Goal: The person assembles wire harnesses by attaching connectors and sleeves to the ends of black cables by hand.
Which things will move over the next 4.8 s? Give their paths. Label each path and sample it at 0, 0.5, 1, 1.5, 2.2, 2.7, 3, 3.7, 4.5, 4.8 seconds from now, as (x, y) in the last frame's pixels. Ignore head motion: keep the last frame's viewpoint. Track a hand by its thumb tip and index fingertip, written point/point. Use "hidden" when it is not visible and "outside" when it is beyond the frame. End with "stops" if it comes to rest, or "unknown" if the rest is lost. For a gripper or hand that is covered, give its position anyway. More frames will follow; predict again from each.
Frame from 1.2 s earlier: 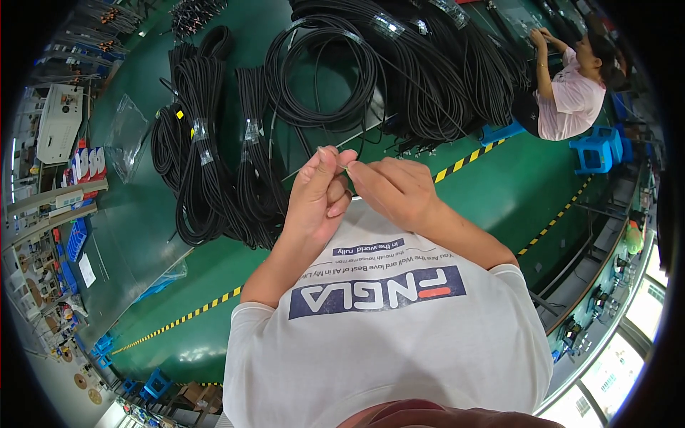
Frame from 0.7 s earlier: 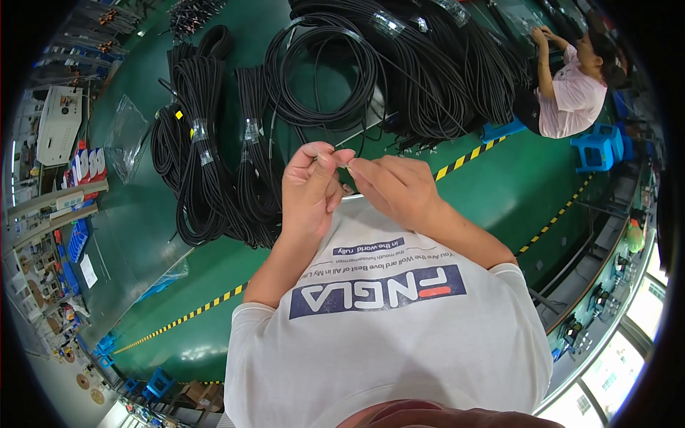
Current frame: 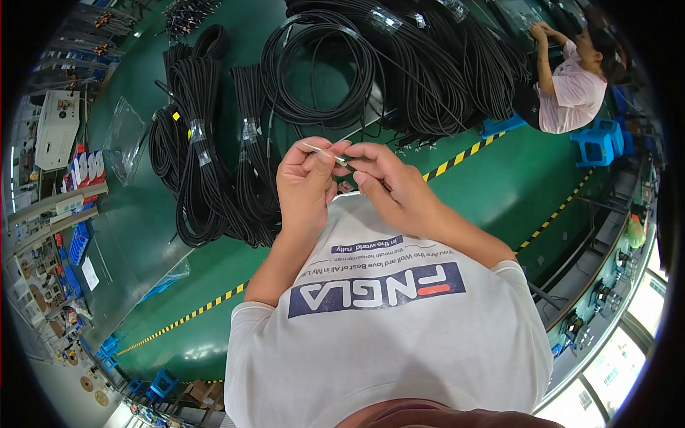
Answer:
black cable with stripped wire ends: (347, 164) (353, 170) (340, 163) (341, 158) (346, 161) (340, 158) (379, 156) (364, 168) (380, 142) (377, 146)
left hand: (327, 149)/(326, 145) (345, 160)/(343, 154) (324, 149)/(325, 143) (329, 150)/(342, 143) (342, 161)/(351, 159) (288, 144)/(299, 145) (323, 142)/(341, 132) (332, 146)/(361, 152) (348, 163)/(347, 136) (325, 154)/(334, 150)
right hand: (364, 176)/(354, 151) (364, 179)/(354, 136) (360, 186)/(357, 147) (361, 182)/(363, 138) (352, 182)/(351, 163) (385, 181)/(385, 170) (365, 162)/(366, 159) (349, 188)/(344, 172) (356, 157)/(354, 153) (368, 148)/(362, 130)

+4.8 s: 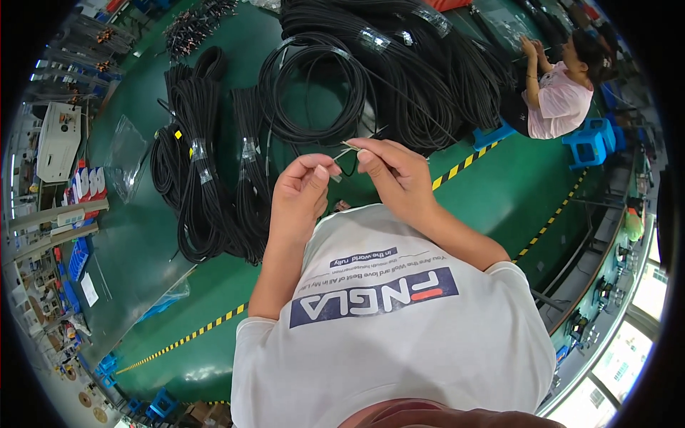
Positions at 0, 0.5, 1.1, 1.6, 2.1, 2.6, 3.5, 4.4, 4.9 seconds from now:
black cable with stripped wire ends: (369, 156) (357, 178) (345, 177) (338, 175) (345, 176) (347, 174) (416, 135) (407, 131) (403, 134)
left hand: (321, 166)/(329, 163) (305, 160)/(317, 160) (312, 161)/(322, 164) (323, 174)/(314, 161) (329, 168)/(325, 154) (316, 156)/(311, 141) (404, 111)/(398, 105) (387, 109)/(383, 104) (387, 118)/(393, 115)
right hand: (361, 159)/(355, 142) (349, 175)/(353, 167) (351, 176)/(352, 170) (346, 186)/(340, 170) (354, 187)/(348, 156) (356, 186)/(347, 179) (424, 146)/(409, 153) (414, 143)/(401, 147) (412, 147)/(400, 152)

